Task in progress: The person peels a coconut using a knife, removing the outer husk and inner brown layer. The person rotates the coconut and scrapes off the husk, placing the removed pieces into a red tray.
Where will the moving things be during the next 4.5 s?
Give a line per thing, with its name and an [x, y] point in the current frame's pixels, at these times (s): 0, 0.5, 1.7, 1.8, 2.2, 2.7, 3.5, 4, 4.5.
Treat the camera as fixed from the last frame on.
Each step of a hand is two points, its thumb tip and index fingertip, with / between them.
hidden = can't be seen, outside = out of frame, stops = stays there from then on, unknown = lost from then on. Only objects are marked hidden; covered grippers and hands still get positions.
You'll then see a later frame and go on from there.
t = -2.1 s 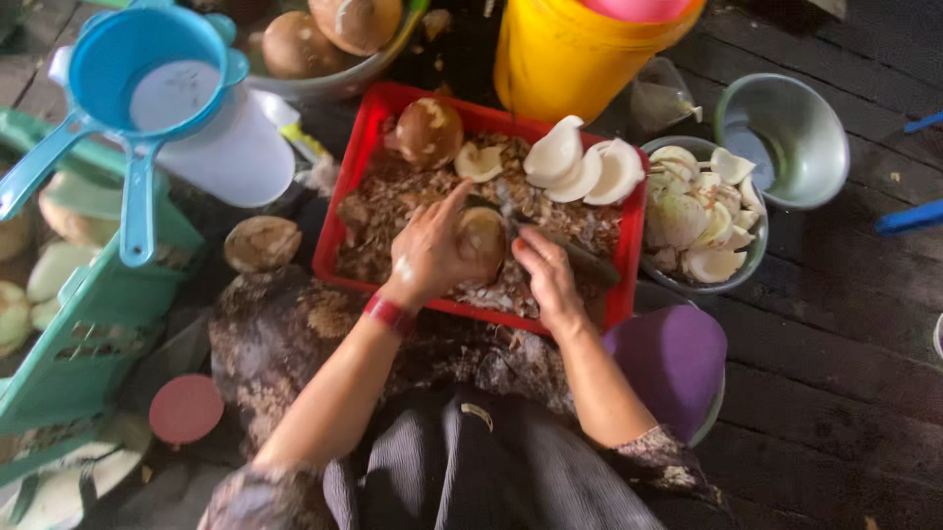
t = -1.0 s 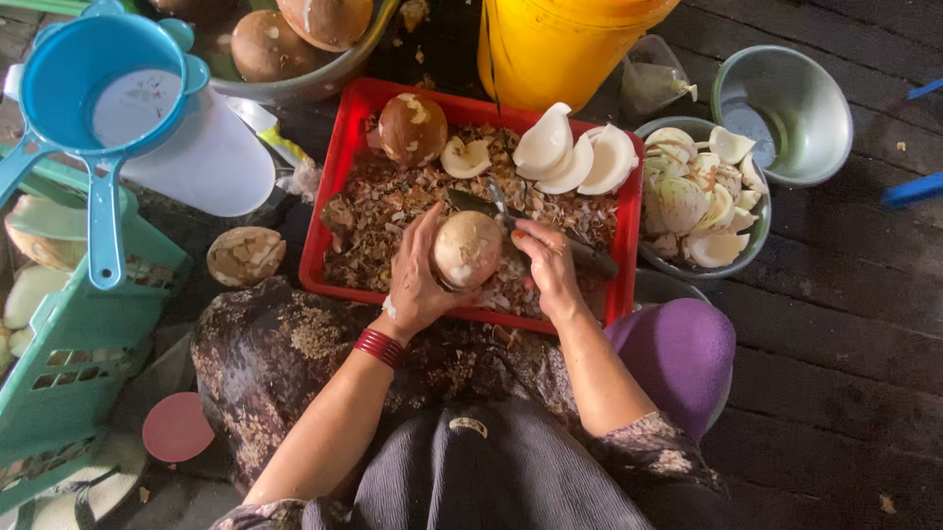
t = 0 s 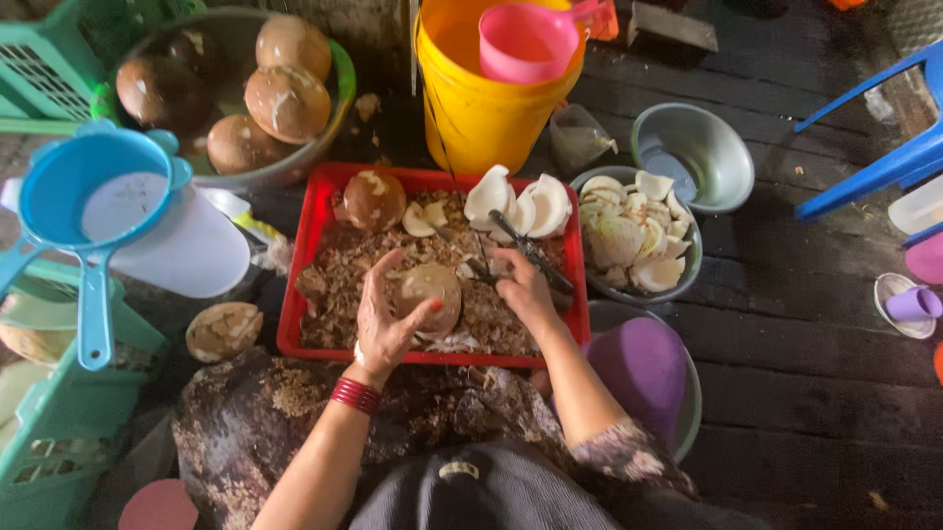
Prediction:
small tan coconut: [429, 299] [429, 299] [429, 299] [429, 299] [429, 299] [429, 299] [419, 279] [425, 266] [433, 263]
knife with wooden handle: [488, 275] [515, 274] [467, 256] [478, 260] [565, 224] [629, 228] [464, 272] [456, 303] [467, 272]
left hand: [440, 301]/[395, 248] [500, 253]/[503, 249] [465, 266]/[464, 260] [474, 275]/[473, 251] [510, 314]/[493, 231] [432, 246]/[438, 246] [460, 327]/[409, 260] [456, 300]/[428, 249] [452, 314]/[424, 255]
right hand: [503, 285]/[495, 256] [496, 317]/[484, 244] [474, 286]/[477, 267] [485, 273]/[479, 266] [565, 237]/[559, 234] [614, 225]/[618, 216] [466, 288]/[469, 252] [440, 322]/[462, 259] [455, 290]/[458, 263]

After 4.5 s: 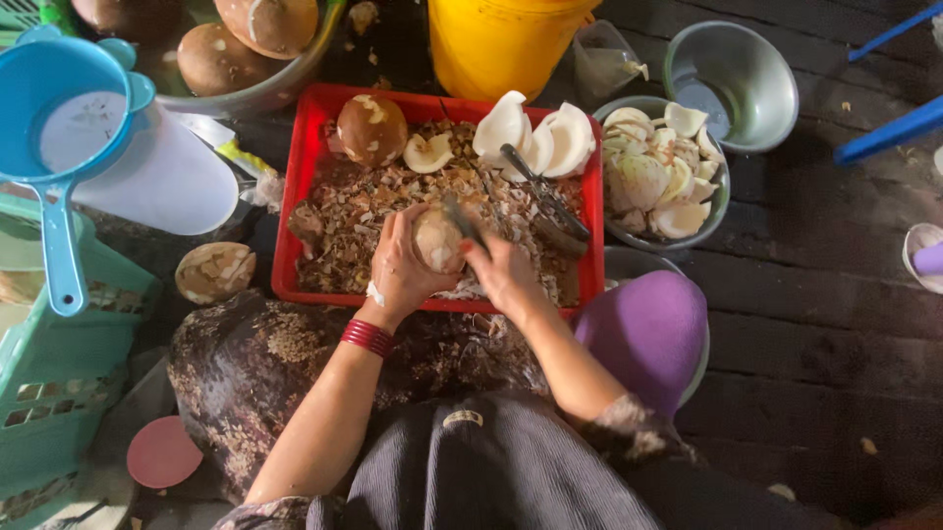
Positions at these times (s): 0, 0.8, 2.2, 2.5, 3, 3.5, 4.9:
knife with wooden handle: [477, 240] [464, 271] [474, 260] [463, 268] [490, 281] [469, 256] [476, 273]
right hand: [461, 251]/[466, 220] [436, 278]/[469, 215] [456, 263]/[482, 203] [437, 275]/[470, 216] [466, 214]/[463, 215] [448, 245]/[470, 217] [452, 271]/[483, 219]

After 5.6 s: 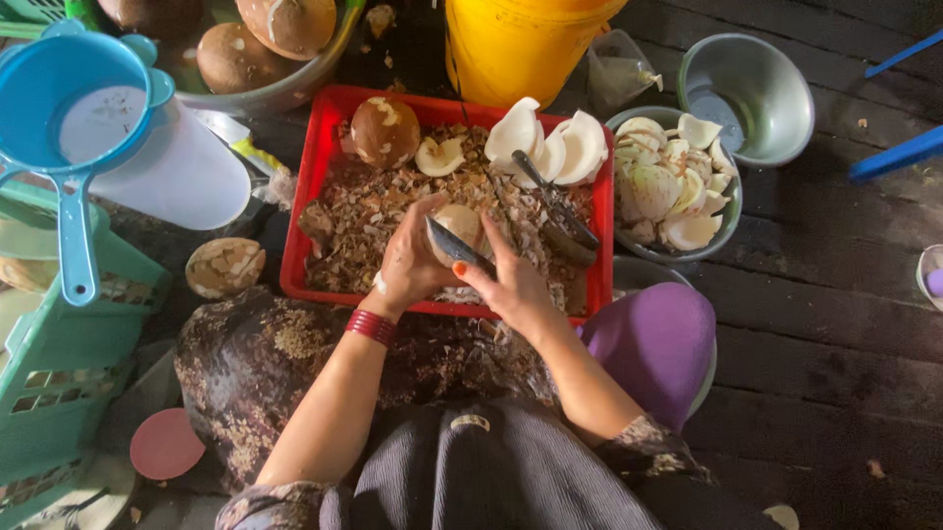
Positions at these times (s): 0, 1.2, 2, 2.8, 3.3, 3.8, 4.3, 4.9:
knife with wooden handle: [488, 268] [486, 249] [486, 239] [474, 259] [479, 266] [477, 260] [481, 265] [474, 246]
right hand: [462, 258]/[489, 206] [462, 245]/[497, 209] [465, 234]/[487, 209] [448, 261]/[482, 208] [455, 271]/[490, 218] [458, 263]/[490, 222] [456, 271]/[490, 219] [459, 243]/[493, 204]

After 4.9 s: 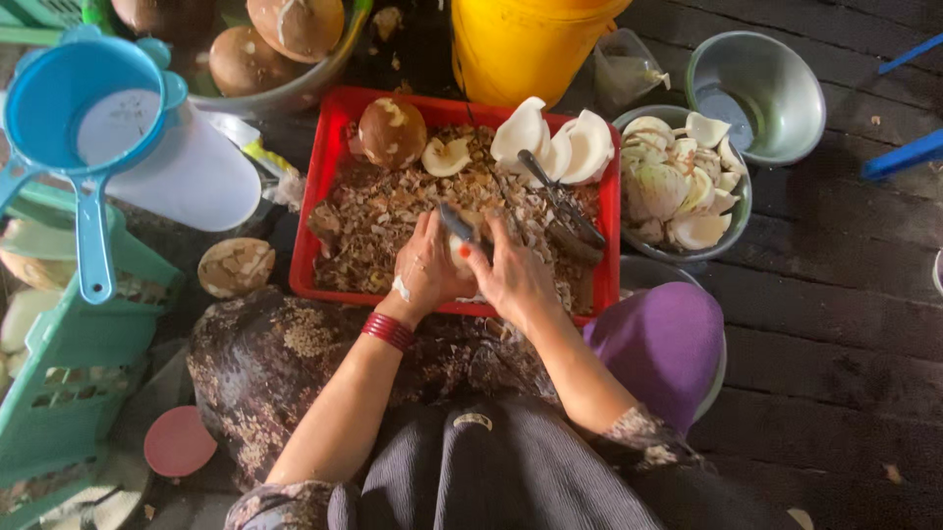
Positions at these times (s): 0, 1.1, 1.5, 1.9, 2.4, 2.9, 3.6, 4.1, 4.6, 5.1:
small tan coconut: [464, 241] [460, 244] [462, 240] [467, 239] [456, 242] [455, 242] [451, 243] [446, 248] [452, 248] [460, 243]
knife with wooden handle: [477, 247] [522, 282] [485, 266] [487, 262] [524, 286] [519, 286] [514, 285] [499, 276] [495, 266] [479, 275]
left hand: [481, 281]/[453, 210] [477, 286]/[454, 208] [483, 275]/[451, 208] [484, 268]/[457, 208] [480, 275]/[436, 218] [478, 285]/[438, 209] [473, 284]/[438, 198] [466, 281]/[422, 211] [462, 290]/[433, 213] [473, 266]/[448, 211]
right hand: [461, 245]/[496, 206] [493, 234]/[494, 211] [463, 263]/[491, 217] [464, 267]/[497, 224] [504, 235]/[488, 234] [498, 233]/[489, 230] [490, 234]/[479, 234] [482, 236]/[473, 212] [479, 232]/[476, 218] [449, 278]/[494, 212]

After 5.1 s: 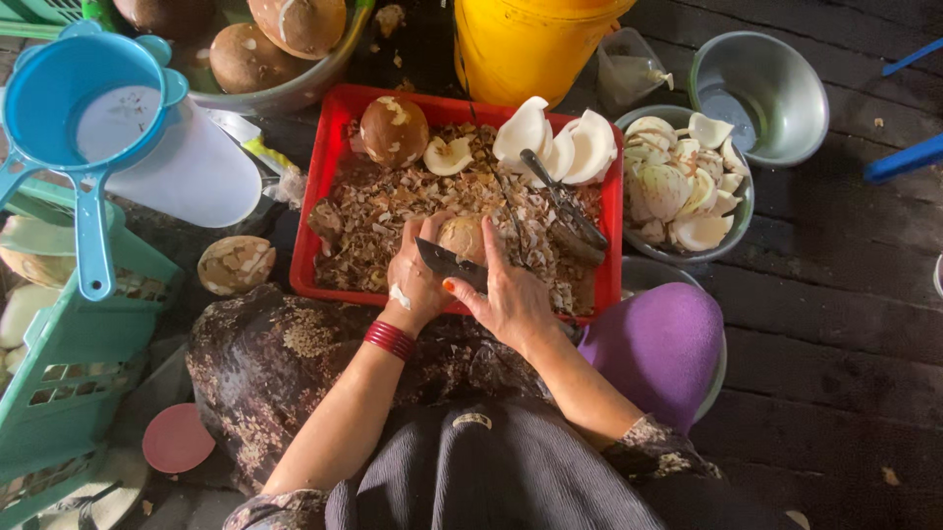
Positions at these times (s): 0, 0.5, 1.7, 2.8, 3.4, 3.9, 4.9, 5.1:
knife with wooden handle: [480, 277] [492, 247] [491, 241] [478, 246] [519, 285] [487, 262] [486, 267] [489, 245]
left hand: [475, 267]/[449, 212] [481, 276]/[443, 214] [486, 272]/[458, 208] [483, 261]/[461, 206] [478, 281]/[450, 193] [481, 274]/[448, 198] [483, 255]/[454, 194] [482, 271]/[450, 204]
right hand: [450, 280]/[496, 214] [486, 238]/[486, 217] [475, 238]/[494, 226] [455, 244]/[491, 217] [491, 240]/[487, 231] [464, 266]/[495, 217] [463, 273]/[498, 217] [469, 250]/[492, 213]

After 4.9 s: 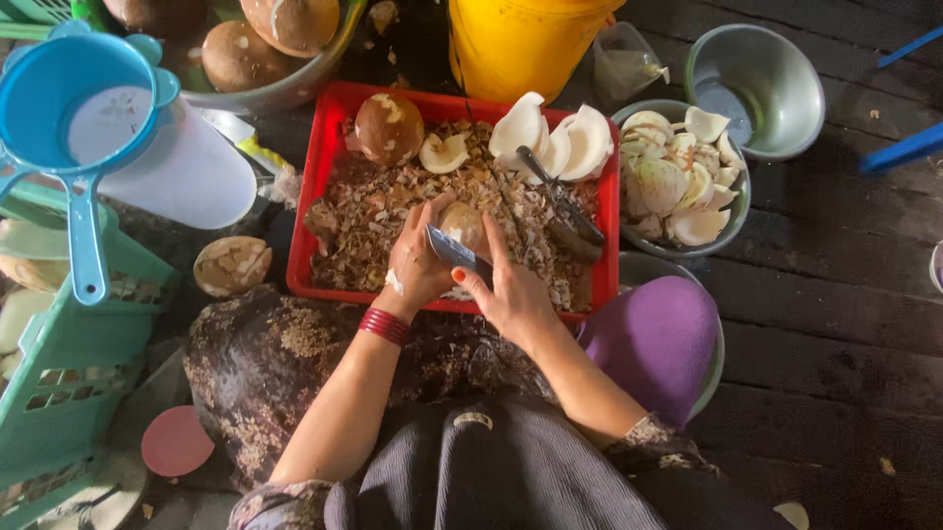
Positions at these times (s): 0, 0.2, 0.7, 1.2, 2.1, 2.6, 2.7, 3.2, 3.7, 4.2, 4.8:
knife with wooden handle: [483, 268] [487, 246] [482, 251] [511, 293] [480, 236] [511, 292] [506, 291] [480, 266] [513, 278] [475, 265] [479, 258]
left hand: [481, 255]/[450, 195] [479, 271]/[447, 206] [476, 266]/[457, 199] [475, 282]/[464, 203] [480, 271]/[451, 206] [462, 268]/[452, 198] [470, 283]/[434, 197] [475, 267]/[443, 199] [472, 284]/[437, 198] [473, 263]/[451, 205] [476, 273]/[443, 193]
right hand: [461, 273]/[495, 218] [466, 251]/[490, 214] [463, 244]/[491, 212] [506, 228]/[500, 221] [469, 234]/[493, 215] [490, 225]/[481, 223] [491, 234]/[481, 235] [463, 266]/[494, 218] [503, 223]/[479, 219] [447, 261]/[489, 212] [465, 259]/[487, 212]

